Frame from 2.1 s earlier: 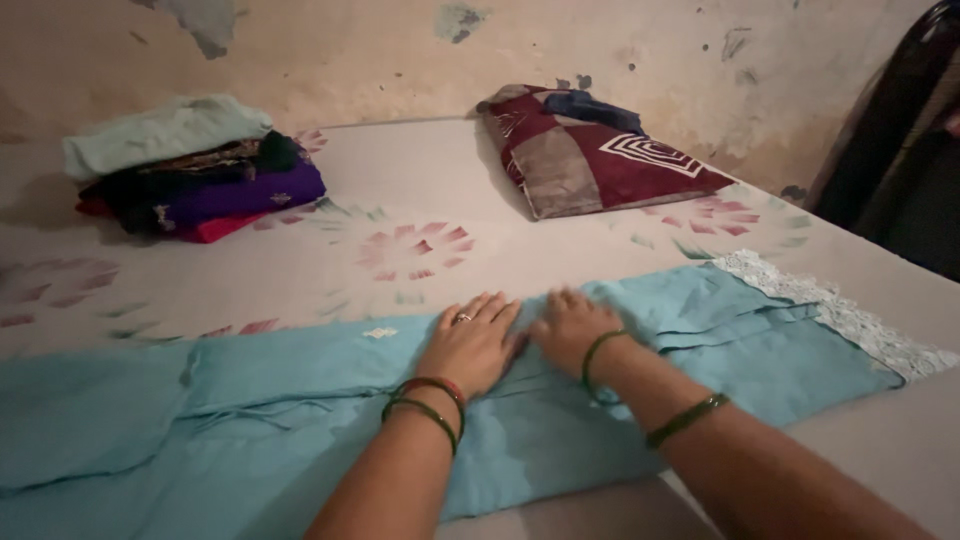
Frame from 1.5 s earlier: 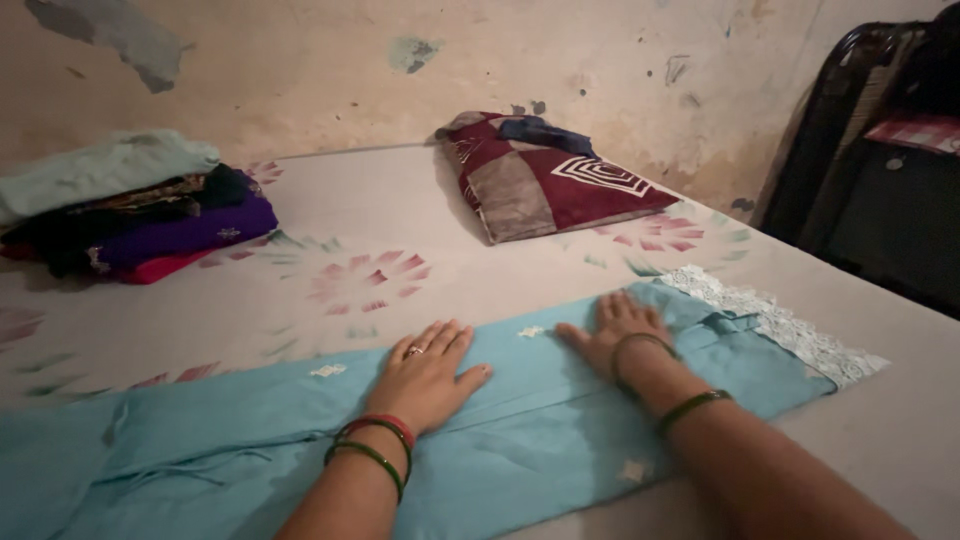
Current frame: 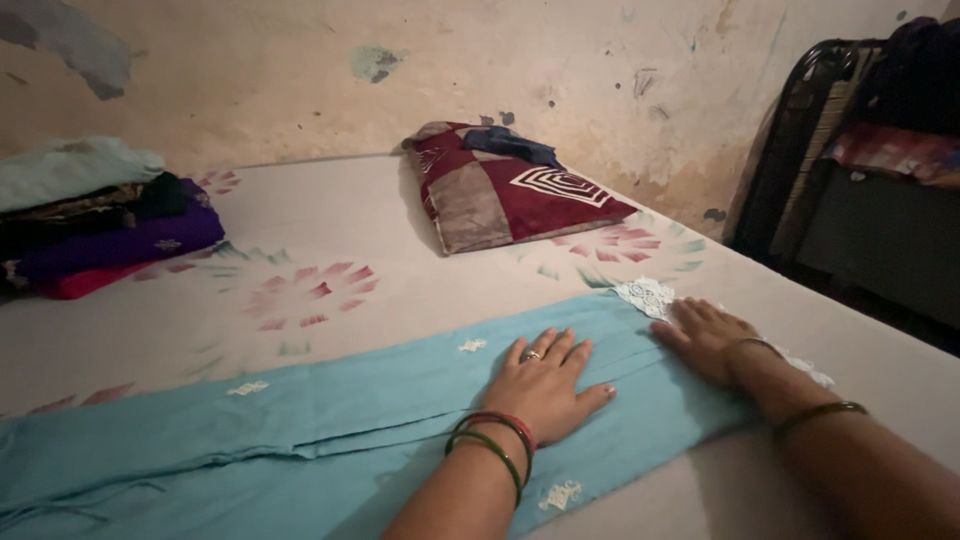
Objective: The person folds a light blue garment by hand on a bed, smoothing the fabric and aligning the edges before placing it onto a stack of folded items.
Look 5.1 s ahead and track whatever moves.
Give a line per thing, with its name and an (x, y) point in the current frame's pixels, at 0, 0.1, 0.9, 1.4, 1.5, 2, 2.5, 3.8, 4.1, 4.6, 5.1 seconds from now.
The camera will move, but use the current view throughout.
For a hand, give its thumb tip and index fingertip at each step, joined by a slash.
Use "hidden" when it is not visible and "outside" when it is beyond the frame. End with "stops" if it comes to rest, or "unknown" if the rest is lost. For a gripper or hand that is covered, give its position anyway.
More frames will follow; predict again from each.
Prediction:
light blue garment with white lace: (420, 420) (416, 421) (418, 431) (411, 432) (412, 432) (407, 431) (408, 428) (406, 430) (412, 422) (311, 443) (48, 512)
left hand: (609, 389)/(584, 338) (609, 389)/(585, 339) (610, 393)/(584, 343) (614, 393)/(587, 342) (613, 393)/(588, 343) (612, 393)/(586, 342) (610, 393)/(584, 343) (394, 379)/(330, 360) (396, 377)/(335, 359) (192, 299)/(237, 304) outside
right hand: (657, 335)/(666, 309) (665, 331)/(681, 305) (680, 296)/(733, 316) (672, 325)/(716, 333) (670, 332)/(714, 329) (674, 339)/(695, 316) (678, 332)/(689, 330) (678, 327)/(693, 328) (682, 245)/(675, 259) (238, 64)/(250, 75) outside

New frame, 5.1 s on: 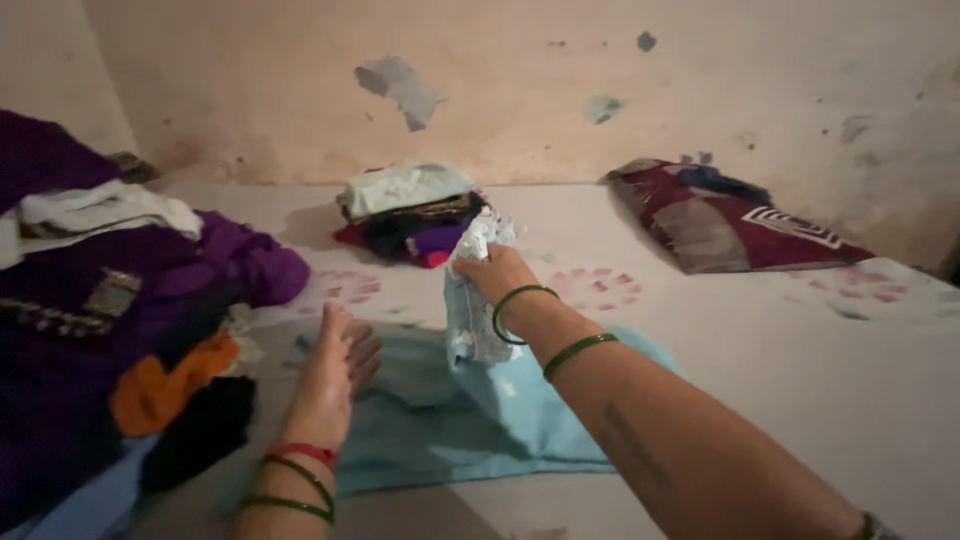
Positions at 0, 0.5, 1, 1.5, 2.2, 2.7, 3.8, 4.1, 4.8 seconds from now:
light blue garment with white lace: (502, 405) (559, 392) (510, 400) (498, 406) (683, 478) (679, 506) (669, 492) (719, 476) (666, 467)
left hand: (326, 310)/(347, 314) (289, 343)/(320, 346) (315, 370)/(322, 354) (309, 396)/(309, 366) (459, 474)/(457, 416) (472, 464)/(462, 418) (438, 452)/(407, 401) (586, 519)/(552, 475) (450, 371)/(435, 371)
right hand: (455, 264)/(459, 267) (367, 307)/(386, 306) (621, 332)/(654, 326) (642, 392)/(654, 388) (846, 457)/(854, 433) (565, 386)/(557, 372) (550, 379)/(540, 354) (584, 487)/(565, 421) (494, 403)/(488, 378)

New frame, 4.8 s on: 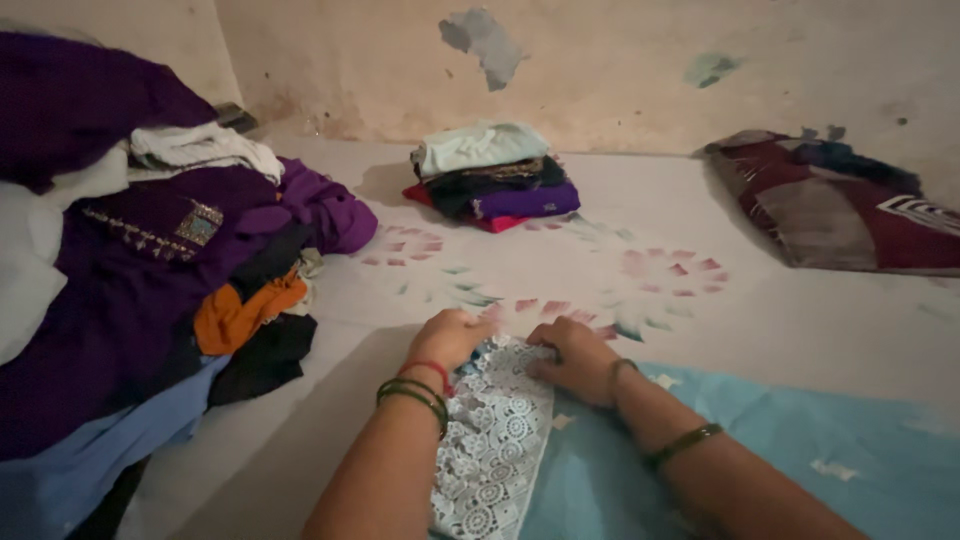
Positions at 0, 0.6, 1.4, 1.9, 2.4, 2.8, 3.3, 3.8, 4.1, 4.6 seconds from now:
light blue garment with white lace: (720, 465) (716, 475) (762, 513) (750, 481) (710, 475) (694, 472) (671, 478) (664, 480) stops
left hand: (495, 333)/(481, 332) (474, 359)/(475, 354) outside/(497, 517) (726, 522)/(705, 461) outside/(706, 468) (736, 506)/(694, 435) (714, 437)/(670, 395) (700, 427)/(658, 377) (702, 430)/(661, 379) (696, 424)/(659, 377)
right hand: (535, 370)/(533, 345) (537, 360)/(529, 342) outside/(562, 500) outside/(710, 465) outside outside (850, 463)/(855, 441) (846, 386)/(845, 396) (842, 390)/(855, 400) (843, 394)/(867, 407)

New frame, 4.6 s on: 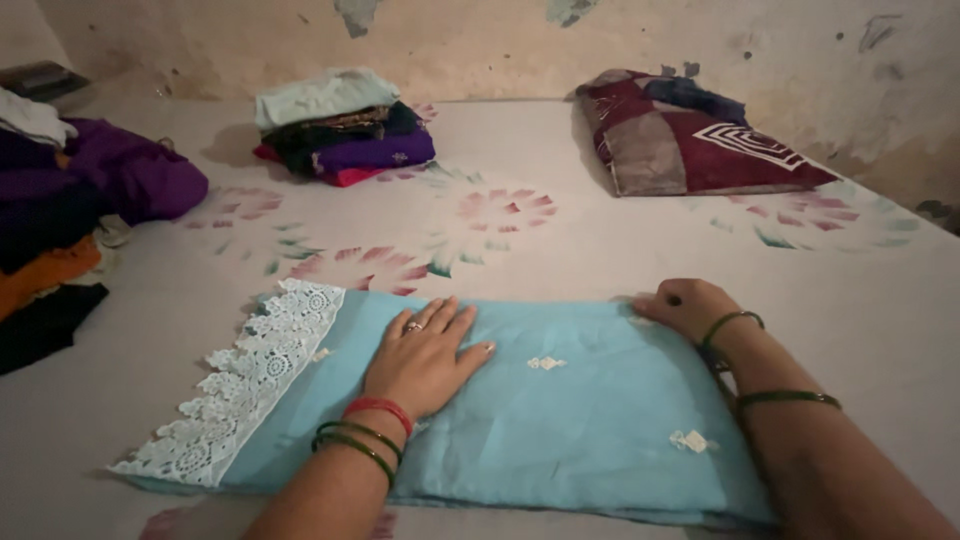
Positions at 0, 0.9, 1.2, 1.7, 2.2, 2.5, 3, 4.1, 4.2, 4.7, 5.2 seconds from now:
light blue garment with white lace: (473, 402) (464, 399) (453, 400) (455, 395) (446, 390) (450, 384) (443, 389) (370, 367) (356, 378) (377, 368) (360, 341)
left hand: (486, 349)/(466, 310) (489, 340)/(458, 303) (397, 328)/(371, 295) (391, 326)/(370, 293) (520, 251)/(516, 244) (486, 250)/(485, 251) (490, 267)/(486, 266) (245, 235)/(318, 241) (223, 237)/(296, 261) (290, 324)/(292, 285) (285, 307)/(278, 272)
right hand: (638, 308)/(661, 317) (585, 344)/(622, 311) (584, 345)/(619, 313) (584, 347)/(619, 312) (586, 343)/(621, 311) (588, 343)/(622, 310) (635, 308)/(678, 290) (317, 256)/(350, 234) (306, 286)/(336, 256) (490, 323)/(496, 353) (403, 290)/(408, 296)

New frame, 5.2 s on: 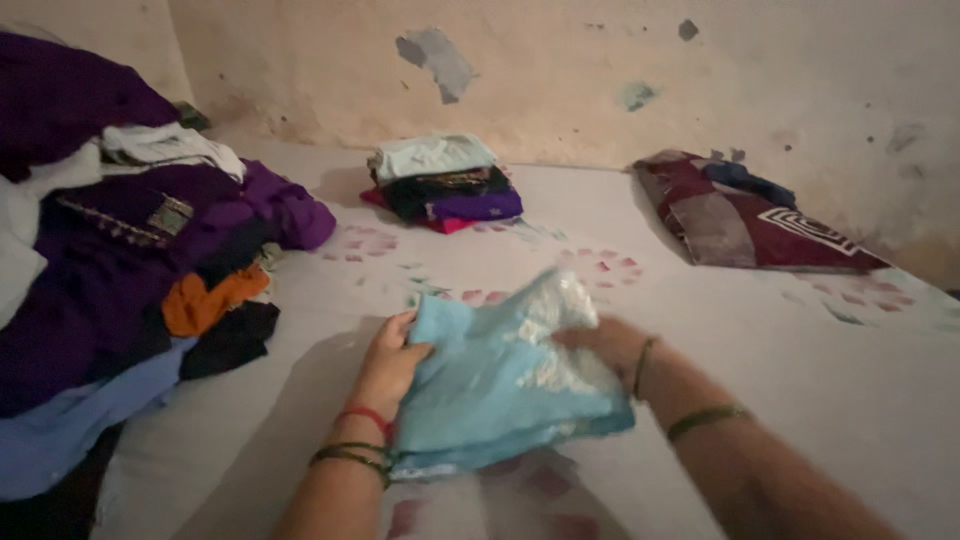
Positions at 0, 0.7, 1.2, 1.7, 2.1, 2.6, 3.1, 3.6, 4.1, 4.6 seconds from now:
light blue garment with white lace: (502, 378) (551, 323) (576, 402) (574, 415) (582, 410) (581, 416) (590, 426) (580, 413) (572, 421) (566, 425)
left hand: (434, 343)/(423, 311) (476, 352)/(469, 333) (470, 446)/(467, 439) (493, 479)/(478, 461) (486, 473)/(477, 460) (465, 480)/(457, 478) (487, 482)/(461, 495) (489, 400)/(459, 393) (466, 371)/(456, 353) (503, 381)/(489, 344)
right hand: (555, 337)/(549, 342) (571, 356)/(534, 331) (604, 501)/(566, 420) (675, 425)/(687, 388) (719, 423)/(704, 418) (728, 467)/(721, 461) (728, 470)/(731, 476) (682, 409)/(682, 406) (637, 373)/(640, 368) (598, 366)/(592, 340)

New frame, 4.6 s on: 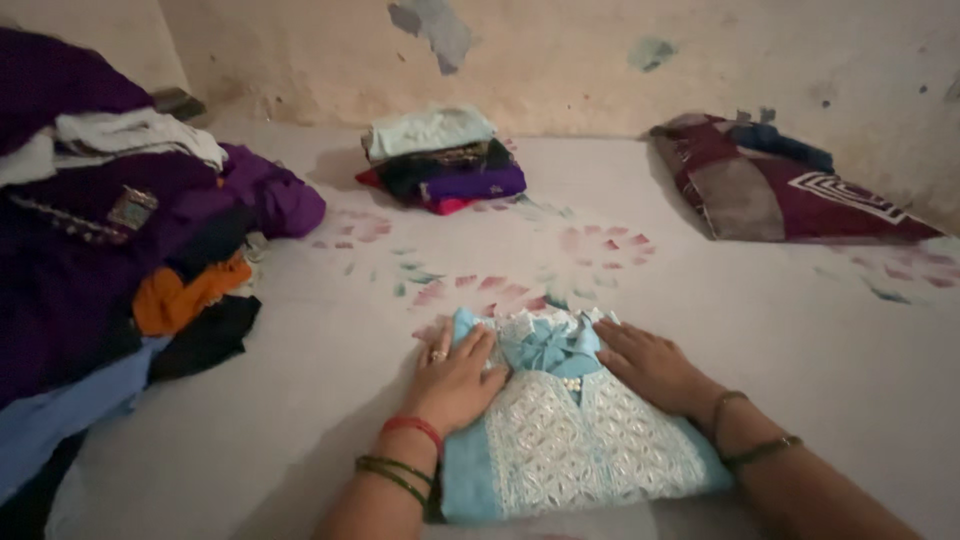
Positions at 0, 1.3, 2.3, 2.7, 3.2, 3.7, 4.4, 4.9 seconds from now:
light blue garment with white lace: (570, 420) (581, 420) (559, 325) (574, 162) (496, 66) (384, 39) (448, 135) (446, 134)
stack of folded clothes: (442, 158) (442, 158) (442, 158) (442, 158) (442, 158) (442, 158) (442, 158) (449, 179)
left hand: (501, 375)/(488, 335) (467, 398)/(459, 354) (452, 281)/(465, 275) (548, 190)/(513, 185) (450, 178)/(424, 176) (411, 229)/(389, 230) (428, 233)/(402, 214) (429, 222)/(399, 204)
right hand: (604, 357)/(599, 328) (665, 385)/(657, 362) (561, 314)/(561, 282) (574, 161)/(585, 168) (515, 85)/(520, 98) (431, 39)/(431, 48) (490, 122)/(505, 124) (516, 198)/(511, 210)

